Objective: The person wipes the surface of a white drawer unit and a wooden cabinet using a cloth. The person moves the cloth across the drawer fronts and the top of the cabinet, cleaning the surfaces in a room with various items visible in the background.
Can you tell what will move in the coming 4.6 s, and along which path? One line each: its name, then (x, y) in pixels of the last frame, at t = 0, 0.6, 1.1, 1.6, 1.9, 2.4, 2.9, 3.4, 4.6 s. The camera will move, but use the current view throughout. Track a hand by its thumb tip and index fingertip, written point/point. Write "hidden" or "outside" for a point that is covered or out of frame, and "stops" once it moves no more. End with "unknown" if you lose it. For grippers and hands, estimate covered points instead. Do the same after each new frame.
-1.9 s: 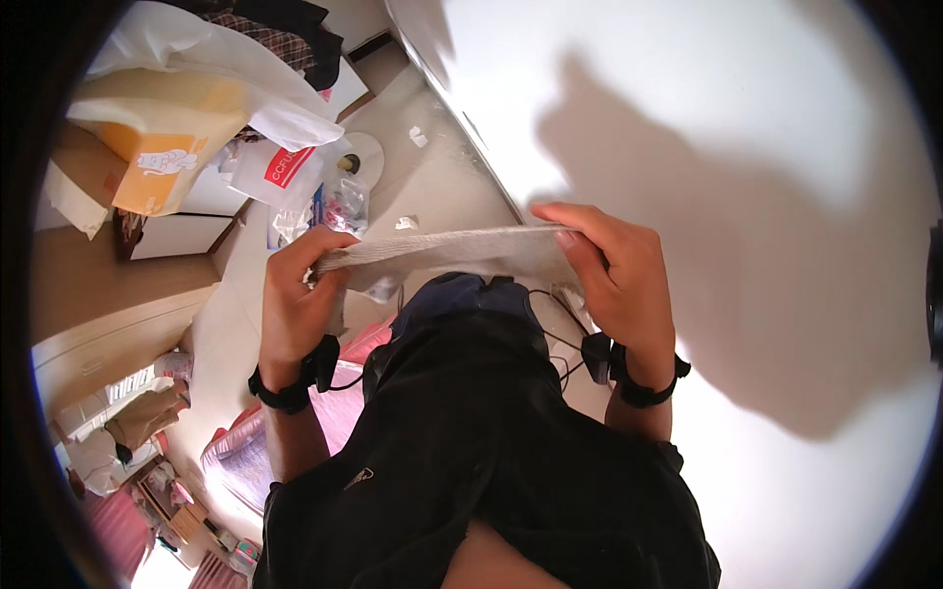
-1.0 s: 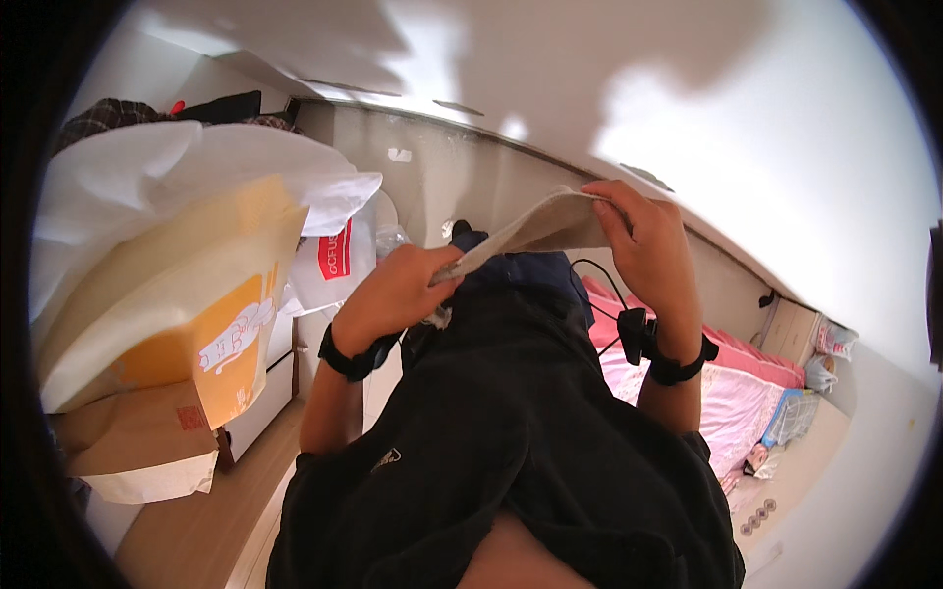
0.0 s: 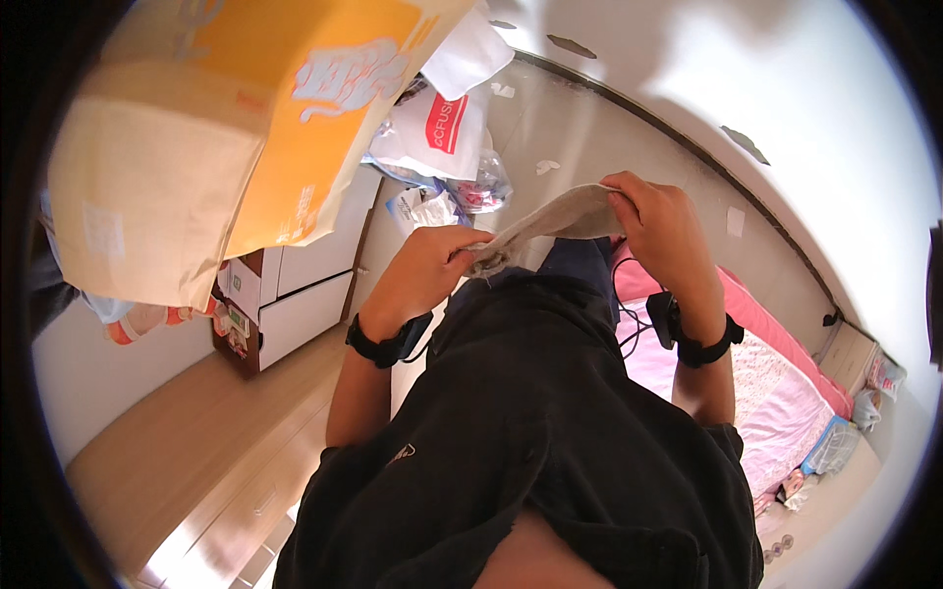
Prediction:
beige cleaning cloth: (548, 221) (364, 344) (357, 356) (358, 348) (322, 337) (272, 331) (270, 338) (273, 342) (312, 370)
left hand: (474, 253)/(488, 237) (334, 353)/(338, 351) (346, 373)/(342, 359) (344, 371)/(345, 361) (320, 357)/(323, 354) (276, 338)/(276, 330) (275, 347)/(276, 336) (292, 365)/(297, 359) (296, 379)/(302, 374)
right hand: (617, 195)/(611, 185) (392, 326)/(396, 319) (361, 335)/(365, 325) (358, 318)/(363, 310) (315, 314)/(320, 308) (264, 333)/(271, 328) (258, 333)/(263, 328) (252, 328)/(255, 322) (314, 344)/(320, 341)

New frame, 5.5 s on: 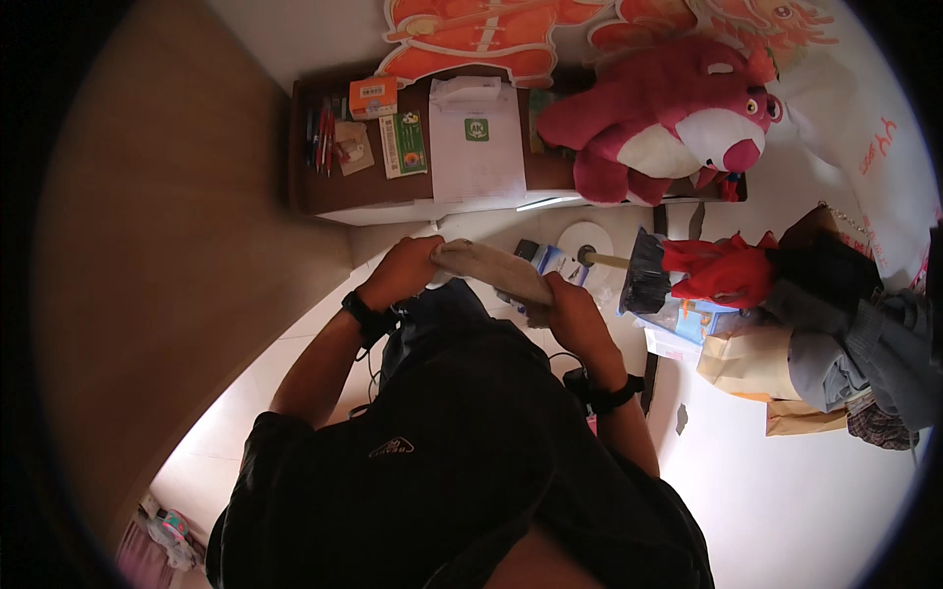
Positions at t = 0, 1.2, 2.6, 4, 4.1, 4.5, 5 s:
beige cleaning cloth: (494, 269) (490, 314) (500, 265) (499, 237) (506, 234) (521, 239) (530, 234)
left hand: (435, 267)/(438, 261) (444, 282)/(447, 269) (498, 256)/(505, 251) (480, 263)/(487, 256) (483, 264)/(489, 251) (490, 246)/(488, 218) (492, 235)/(494, 233)
right hand: (535, 313)/(545, 291) (514, 327)/(502, 339) (479, 275)/(481, 274) (502, 232)/(513, 223) (513, 232)/(528, 225) (502, 253)/(520, 253) (513, 243)/(531, 244)

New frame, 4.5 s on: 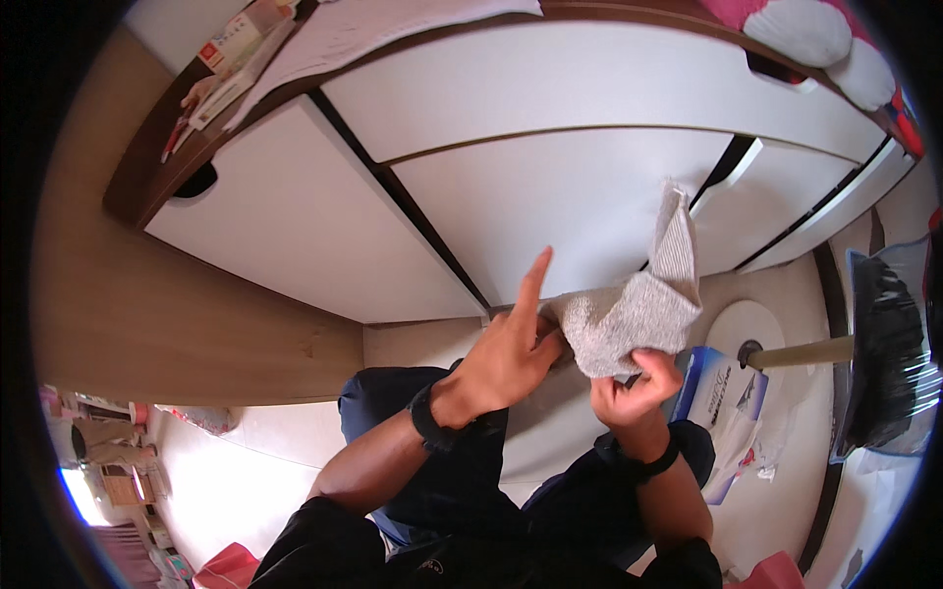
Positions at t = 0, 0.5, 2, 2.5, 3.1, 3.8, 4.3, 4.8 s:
beige cleaning cloth: (634, 309) (655, 278) (473, 157) (473, 127) (471, 123) (567, 126) (699, 94) (696, 97)
left hand: (553, 339)/(543, 266) (543, 296)/(552, 297) (470, 225)/(454, 188) (481, 196)/(455, 152) (495, 206)/(456, 165) (534, 193)/(517, 138) (658, 152)/(676, 102) (626, 154)/(647, 109)
right hand: (586, 355)/(634, 345) (611, 319)/(663, 307) (479, 213)/(459, 171) (486, 192)/(460, 142) (457, 199)/(430, 167) (551, 185)/(547, 139) (677, 134)/(701, 100) (652, 139)/(678, 107)

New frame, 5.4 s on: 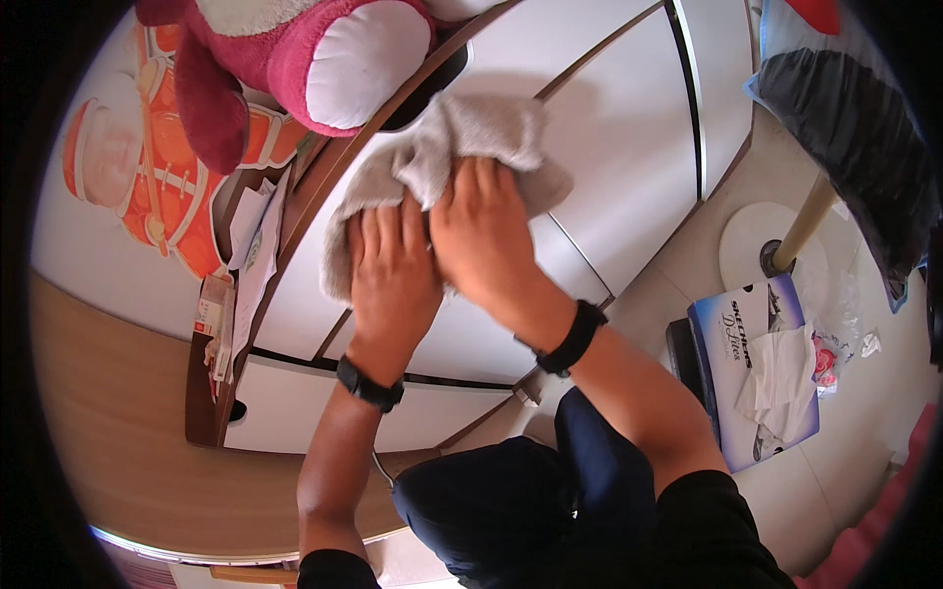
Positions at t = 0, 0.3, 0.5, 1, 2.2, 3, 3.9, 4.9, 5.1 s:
beige cleaning cloth: (439, 155) (474, 117) (444, 160) (365, 244) (357, 285) (380, 350) (309, 364) (298, 427) (339, 431)
left hand: (423, 242)/(409, 192) (468, 194)/(466, 128) (430, 237)/(420, 184) (363, 340)/(332, 297) (399, 339)/(362, 306) (412, 387)/(387, 365) (356, 388)/(318, 380) (307, 436)/(285, 430) (330, 441)/(324, 425)
right hand: (445, 214)/(448, 179) (488, 157)/(504, 141) (438, 199)/(451, 167) (345, 295)/(336, 267) (374, 280)/(357, 251) (398, 375)/(373, 364) (336, 407)/(305, 398) (319, 457)/(294, 450) (344, 461)/(324, 451)

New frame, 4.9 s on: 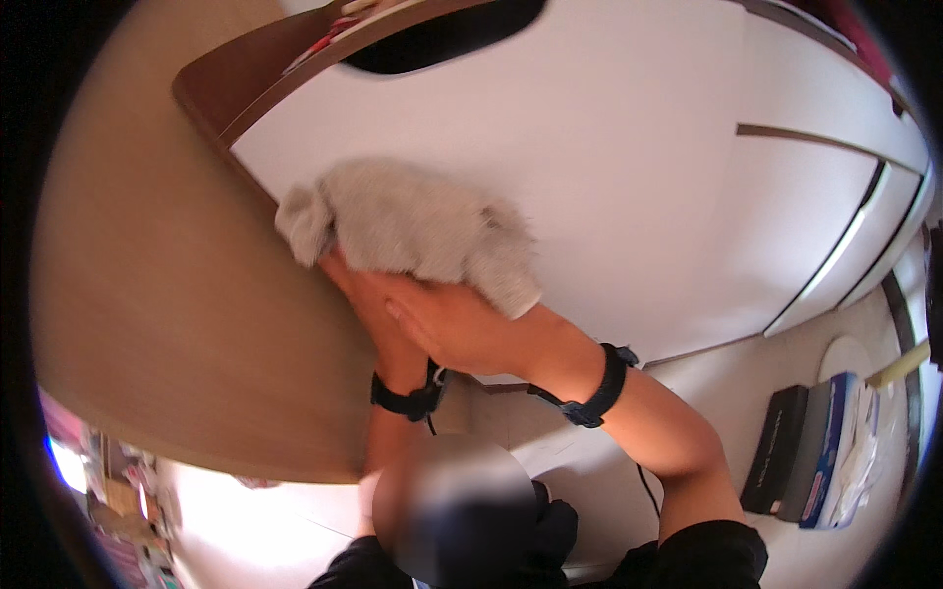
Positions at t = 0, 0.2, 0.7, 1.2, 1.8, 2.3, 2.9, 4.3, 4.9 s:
beige cleaning cloth: (408, 228) (463, 285) (646, 281) (512, 312) (542, 335) (608, 287) (483, 353) (553, 276) (505, 340)
left hand: (404, 255)/(360, 222) (421, 292)/(412, 264) (640, 311)/(627, 254) (497, 330)/(462, 296) (549, 369)/(517, 339) (588, 334)/(566, 293) (483, 388)/(472, 369) (520, 324)/(516, 291) (523, 379)/(510, 355)
right hand: (412, 306)/(372, 261) (456, 339)/(434, 298) (646, 363)/(647, 310) (524, 378)/(500, 345) (563, 389)/(538, 369) (622, 364)/(610, 328) (521, 403)/(489, 387) (583, 351)/(540, 320) (533, 387)/(501, 367)

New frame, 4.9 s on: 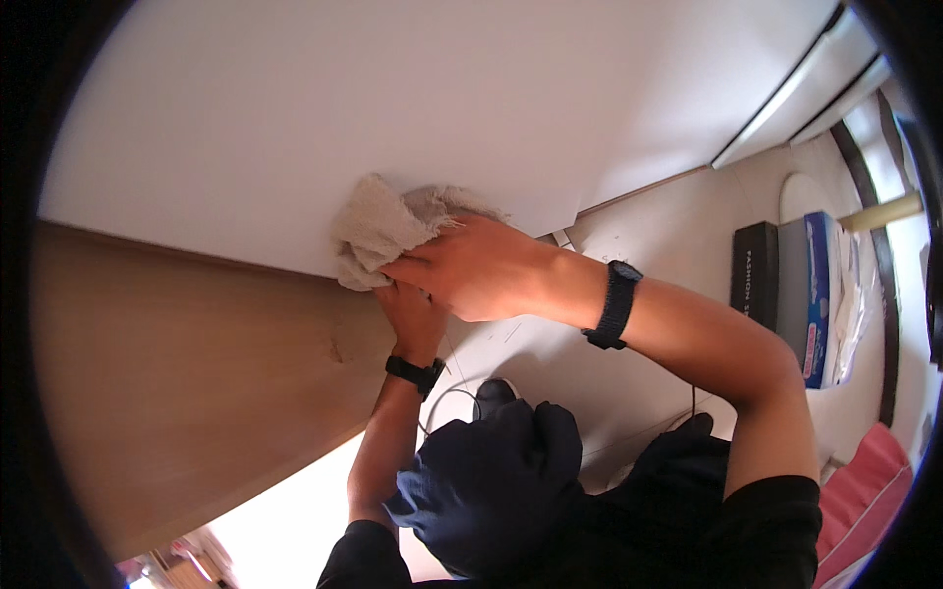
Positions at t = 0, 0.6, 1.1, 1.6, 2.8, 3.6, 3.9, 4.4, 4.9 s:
beige cleaning cloth: (393, 225) (561, 119) (329, 212) (502, 90) (394, 214) (722, 58) (691, 48) (681, 50) (732, 80)
left hand: (436, 265)/(412, 242) (541, 183)/(535, 138) (401, 267)/(369, 244) (532, 170)/(506, 130) (438, 241)/(413, 216) (694, 105)/(726, 74) (687, 107)/(707, 69) (680, 115)/(690, 77) (719, 114)/(741, 83)
right hand: (439, 276)/(389, 262) (575, 222)/(573, 142) (356, 284)/(307, 275) (519, 169)/(485, 124) (442, 270)/(444, 266) (721, 98)/(737, 63) (703, 85)/(722, 33) (691, 102)/(696, 52) (724, 104)/(760, 76)

